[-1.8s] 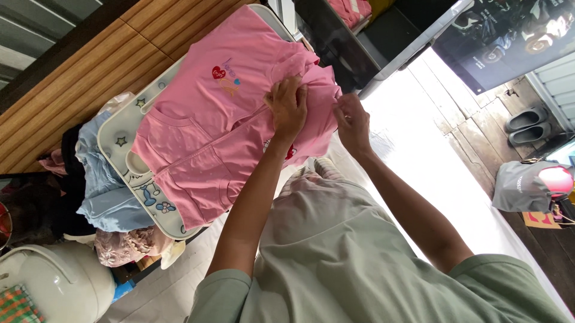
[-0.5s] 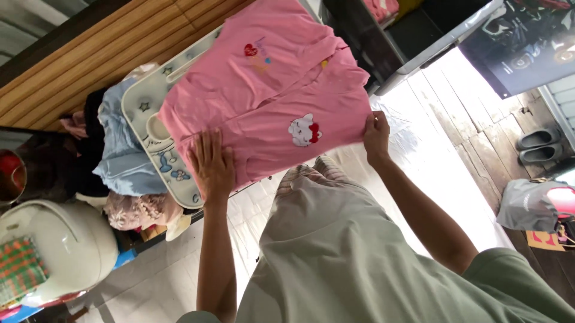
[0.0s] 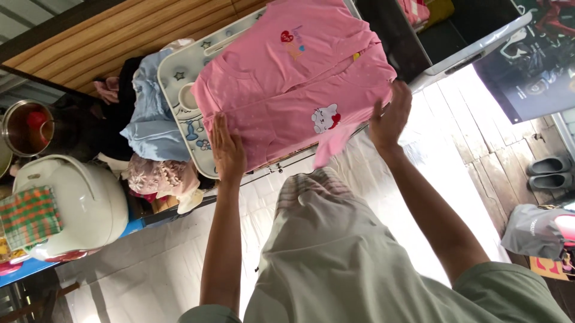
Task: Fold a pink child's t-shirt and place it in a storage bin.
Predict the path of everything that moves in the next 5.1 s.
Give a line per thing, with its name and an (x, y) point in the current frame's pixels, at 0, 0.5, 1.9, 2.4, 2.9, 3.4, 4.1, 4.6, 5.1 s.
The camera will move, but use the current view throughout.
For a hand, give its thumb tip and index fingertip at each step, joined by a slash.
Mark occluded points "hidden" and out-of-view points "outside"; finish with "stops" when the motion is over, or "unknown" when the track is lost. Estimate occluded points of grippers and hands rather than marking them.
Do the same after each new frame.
pink child's zip-up top: (295, 88) (295, 84) (285, 76) (289, 70) (294, 72) (296, 66) (296, 62) (298, 61) (302, 62)
left hand: (234, 131)/(222, 113) (219, 107)/(212, 90) (172, 82)/(161, 77) (232, 97)/(222, 85) (238, 68)/(217, 51) (245, 75)/(230, 57) (232, 128)/(217, 113) (257, 109)/(247, 86) (258, 107)/(247, 85)
right hand: (379, 99)/(390, 83) (351, 77)/(355, 53) (323, 52)/(316, 21) (307, 38)/(300, 23) (321, 37)/(316, 11) (327, 29)/(326, 6) (326, 80)/(313, 61) (298, 100)/(292, 80) (401, 70)/(398, 51)

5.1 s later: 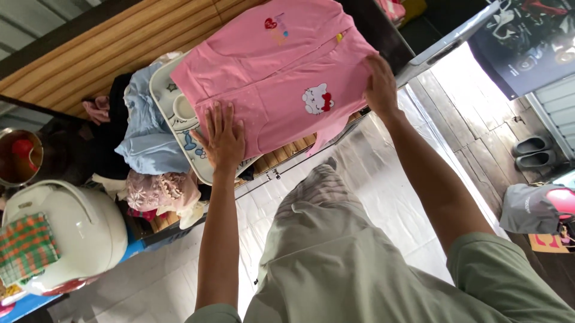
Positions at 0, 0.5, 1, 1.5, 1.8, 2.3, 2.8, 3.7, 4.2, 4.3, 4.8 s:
pink child's zip-up top: (279, 75) (275, 75) (276, 76) (273, 78) (275, 79) (277, 74) (282, 68) (282, 67) (283, 68) (278, 64) (273, 59)
left hand: (241, 123)/(228, 104) (239, 146)/(233, 135) (279, 173)/(278, 167) (334, 183)/(331, 146) (303, 188)/(305, 179) (240, 145)/(235, 134) (258, 125)/(246, 105) (248, 152)/(237, 146) (245, 166)/(240, 152) (234, 160)/(234, 148) (197, 124)/(194, 118)
right hand: (374, 74)/(368, 56) (378, 93)/(370, 94) (356, 149)/(351, 142) (363, 145)/(356, 128) (361, 130)/(362, 117) (350, 84)/(351, 81) (340, 72)/(342, 73) (344, 75)/(342, 58) (359, 70)/(337, 50) (365, 64)/(337, 45) (358, 32)/(324, 20)

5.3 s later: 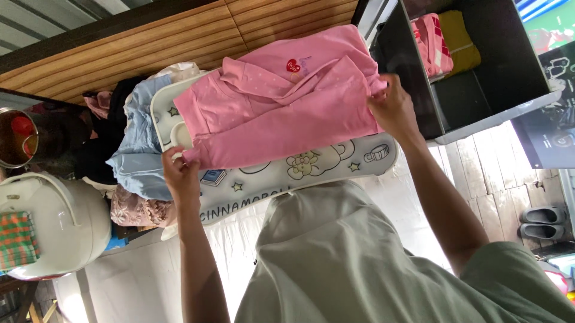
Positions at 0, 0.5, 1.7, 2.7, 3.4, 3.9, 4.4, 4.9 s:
pink child's zip-up top: (283, 103) (284, 105) (288, 116) (292, 111) (295, 105) (295, 106) (293, 101) (292, 105)
left hand: (197, 162)/(185, 149) (203, 171)/(197, 149) (210, 184)/(207, 168) (214, 179)/(203, 155) (251, 152)/(238, 133) (251, 112)/(253, 96) (216, 58)/(219, 60) (205, 157)/(187, 147)
right hand: (369, 100)/(381, 78) (381, 113)/(381, 104) (377, 132)/(362, 114) (381, 122)/(366, 89) (321, 150)/(307, 126) (352, 108)/(351, 94) (354, 98)/(366, 65) (369, 100)/(363, 94)

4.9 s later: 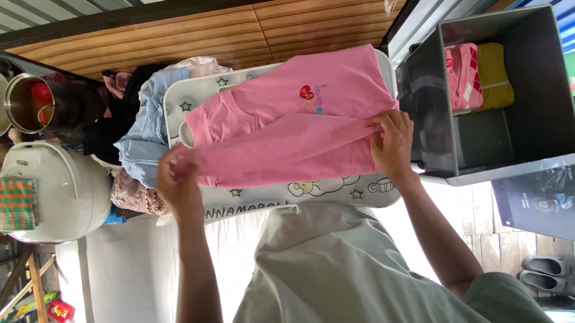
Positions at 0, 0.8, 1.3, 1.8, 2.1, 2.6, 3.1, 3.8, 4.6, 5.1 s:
pink child's zip-up top: (296, 124) (297, 130) (295, 127) (295, 125) (294, 124) (295, 120) (292, 127) (288, 124) (282, 120) (297, 122)
left hand: (199, 160)/(183, 148) (291, 139)/(282, 138) (295, 134)/(295, 134) (290, 134)/(297, 109) (289, 134)/(292, 103) (250, 156)/(251, 138) (214, 175)/(211, 169) (189, 153)/(187, 143) (228, 153)/(223, 134) (250, 140)/(242, 118)
right hand: (378, 131)/(372, 124) (381, 161)/(374, 156) (381, 161)/(374, 147) (384, 163)/(377, 151) (386, 156)/(380, 149) (307, 125)/(295, 111) (311, 115)/(312, 115) (317, 111)/(313, 106) (278, 149)/(287, 115) (322, 134)/(335, 102)

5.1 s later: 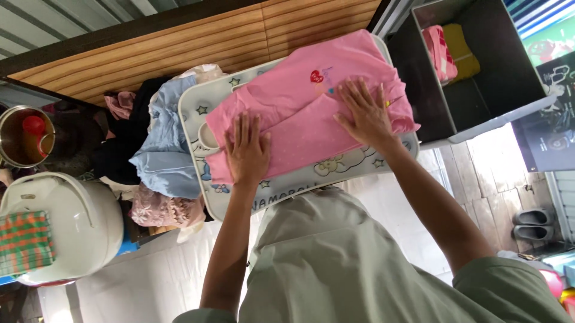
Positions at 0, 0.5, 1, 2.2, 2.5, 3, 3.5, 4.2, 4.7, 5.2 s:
pink child's zip-up top: (310, 109) (311, 128) (314, 132) (314, 129) (315, 129) (312, 127) (312, 127) (316, 121) (312, 120) (311, 121)
left hand: (268, 135)/(257, 115) (261, 161)/(248, 141) (318, 133)/(312, 112) (320, 131)/(316, 111) (321, 132)/(318, 112) (263, 163)/(261, 146) (266, 177)/(255, 158) (242, 175)/(237, 164) (236, 169)/(231, 151) (267, 155)/(257, 135)
right hand: (335, 116)/(341, 84) (344, 133)/(346, 112) (407, 106)/(400, 89) (486, 107)/(481, 94) (495, 100)/(491, 85) (355, 116)/(352, 101) (324, 144)/(325, 130) (329, 125)/(323, 116) (323, 116)/(321, 98) (310, 157)/(302, 126)

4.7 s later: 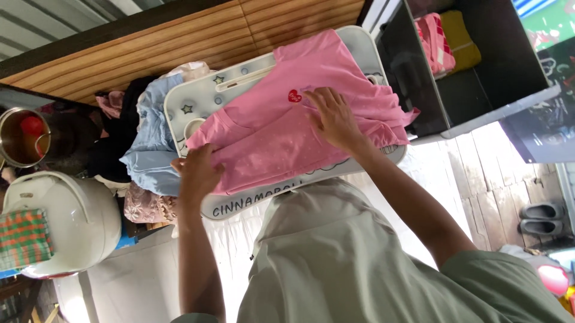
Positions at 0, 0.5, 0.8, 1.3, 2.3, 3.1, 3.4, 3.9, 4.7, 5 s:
left hand: (222, 168)/(217, 150) (252, 154)/(242, 134) (223, 146)/(211, 130) (207, 142)/(200, 129) (218, 190)/(211, 181) (209, 195)/(211, 185) (210, 198)/(206, 179) (203, 195)/(201, 174) (217, 178)/(212, 153) (220, 176)/(213, 165)
right hand: (309, 115)/(306, 97) (295, 156)/(287, 125) (311, 123)/(307, 107) (326, 50)/(331, 22) (305, 107)/(300, 95) (316, 158)/(310, 146) (319, 164)/(314, 157) (319, 158)/(319, 153) (317, 131)/(317, 117) (317, 121)/(319, 103)

